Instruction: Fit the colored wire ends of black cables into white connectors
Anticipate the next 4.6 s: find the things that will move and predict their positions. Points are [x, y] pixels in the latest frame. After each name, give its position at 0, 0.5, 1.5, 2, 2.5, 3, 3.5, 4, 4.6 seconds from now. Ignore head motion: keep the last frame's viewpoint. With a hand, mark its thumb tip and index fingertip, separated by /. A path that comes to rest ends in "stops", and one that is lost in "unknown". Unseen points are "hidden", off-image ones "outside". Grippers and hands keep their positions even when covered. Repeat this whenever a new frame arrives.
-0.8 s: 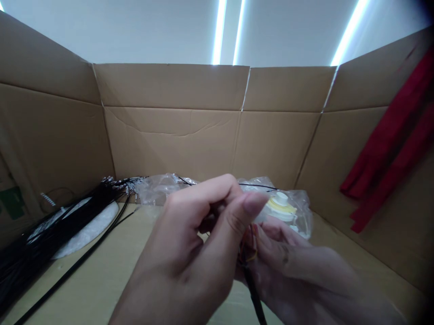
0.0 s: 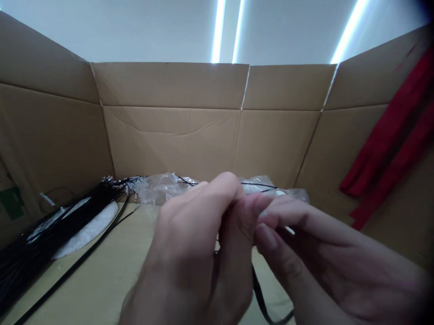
small white connector: [268, 220] [273, 223] [267, 216] [267, 217] [264, 217] [263, 217] [269, 222] [259, 217] [257, 221]
left hand: [251, 195]/[241, 237] [252, 210]/[273, 252] [264, 183]/[271, 249] [258, 165]/[244, 211] [267, 203]/[258, 247] [256, 195]/[257, 247] [271, 206]/[266, 245] [252, 197]/[265, 205] [239, 179]/[237, 208]
right hand: [249, 222]/[250, 234] [251, 226]/[252, 232] [250, 225]/[242, 237] [260, 229]/[258, 226] [254, 226]/[245, 218] [250, 224]/[241, 222] [255, 222]/[249, 219] [243, 221]/[242, 231] [247, 219]/[238, 213]

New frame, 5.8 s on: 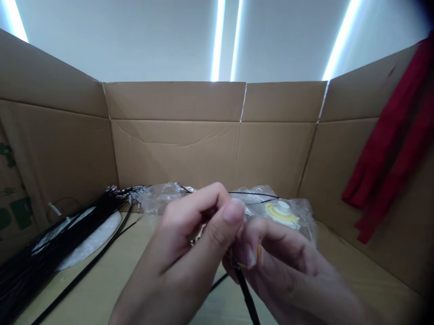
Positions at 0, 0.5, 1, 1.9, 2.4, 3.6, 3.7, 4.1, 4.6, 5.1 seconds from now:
black cable with colored wire ends: [245, 291] [229, 275] [221, 311] [256, 250] [266, 284] [231, 255] [237, 265] [250, 283] [236, 291] [222, 290]
small white connector: hidden hidden [208, 195] [202, 190] [225, 193] [215, 196] [221, 197] [229, 201] [236, 218] [227, 217]
left hand: [243, 203]/[243, 257] [222, 183]/[217, 213] [199, 193]/[203, 201] [193, 194]/[207, 192] [217, 185]/[225, 205] [200, 188]/[216, 195] [207, 196]/[228, 199] [215, 202]/[234, 200] [235, 206]/[237, 223] [223, 199]/[223, 222]
right hand: [250, 244]/[256, 257] [225, 230]/[229, 211] [206, 206]/[213, 211] [225, 188]/[218, 199] [233, 212]/[233, 231] [212, 222]/[214, 229] [211, 224]/[212, 227] [222, 216]/[223, 226] [220, 242]/[219, 245] [204, 236]/[210, 246]

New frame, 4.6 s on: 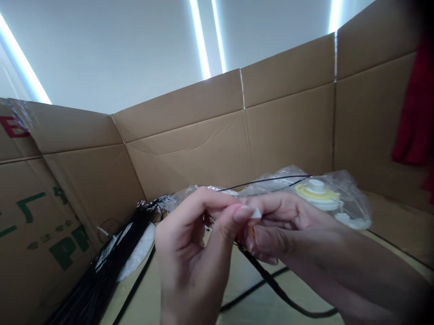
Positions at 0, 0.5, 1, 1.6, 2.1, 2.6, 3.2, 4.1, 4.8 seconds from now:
black cable with colored wire ends: [269, 278] [256, 279] [254, 277] [261, 268] [261, 272] [261, 274] [253, 271] [259, 268] [256, 281]
small white connector: [255, 214] [246, 214] [243, 212] [245, 203] [246, 209] [249, 214] [242, 210] [251, 215] [245, 227]
left hand: [252, 203]/[257, 218] [239, 199]/[245, 219] [235, 196]/[243, 217] [237, 192]/[245, 211] [243, 194]/[253, 218] [240, 199]/[250, 222] [237, 200]/[244, 222] [252, 222]/[257, 218] [242, 244]/[232, 231]
right hand: [245, 238]/[246, 240] [229, 235]/[237, 243] [230, 231]/[235, 240] [233, 218]/[230, 216] [239, 225]/[247, 232] [238, 229]/[245, 236] [229, 224]/[231, 230] [243, 205]/[225, 210] [232, 237]/[238, 245]

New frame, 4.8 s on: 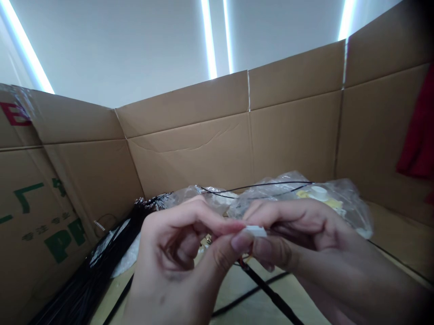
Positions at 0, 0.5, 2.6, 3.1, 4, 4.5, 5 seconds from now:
black cable with colored wire ends: [269, 291] [258, 291] hidden hidden [269, 258] [294, 262] [301, 264]
small white connector: [256, 231] [244, 228] hidden hidden [223, 203] [232, 215] [234, 218]
left hand: [251, 248]/[241, 234] [251, 234]/[247, 232] unknown
right hand: [242, 241]/[249, 250] [232, 229]/[234, 240] unknown

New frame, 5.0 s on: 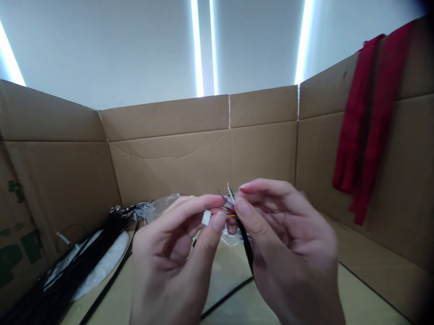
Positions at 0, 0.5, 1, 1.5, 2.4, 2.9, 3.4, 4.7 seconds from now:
black cable with colored wire ends: [248, 248] [246, 259] [246, 265] [244, 272] [247, 271] [259, 276] [223, 276] [212, 282]
small white connector: [206, 218] [204, 216] [211, 221] [216, 227] [223, 223] [227, 226] [211, 215] [212, 226]
left hand: [227, 211]/[232, 198] [224, 212]/[230, 205] [225, 220]/[231, 213] [232, 230]/[230, 217] [235, 228]/[236, 211] [232, 224]/[236, 229] [216, 223]/[218, 223] [212, 211]/[211, 237]
right hand: [237, 200]/[247, 190] [226, 207]/[228, 209] [226, 222]/[226, 213] [229, 226]/[230, 223] [228, 227]/[233, 226] [238, 218]/[243, 238] [214, 229]/[215, 247] [214, 253]/[215, 255]

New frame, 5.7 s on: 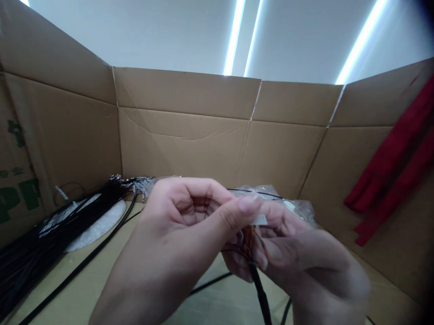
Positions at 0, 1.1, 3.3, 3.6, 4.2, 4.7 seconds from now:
black cable with colored wire ends: [260, 291] [252, 285] hidden [242, 265] [289, 238] [293, 248]
small white connector: [260, 219] [261, 215] hidden [229, 196] [245, 200] [249, 200]
left hand: [268, 191]/[259, 229] [260, 204]/[255, 233] unknown
right hand: [265, 251]/[260, 243] [253, 219]/[244, 230] unknown

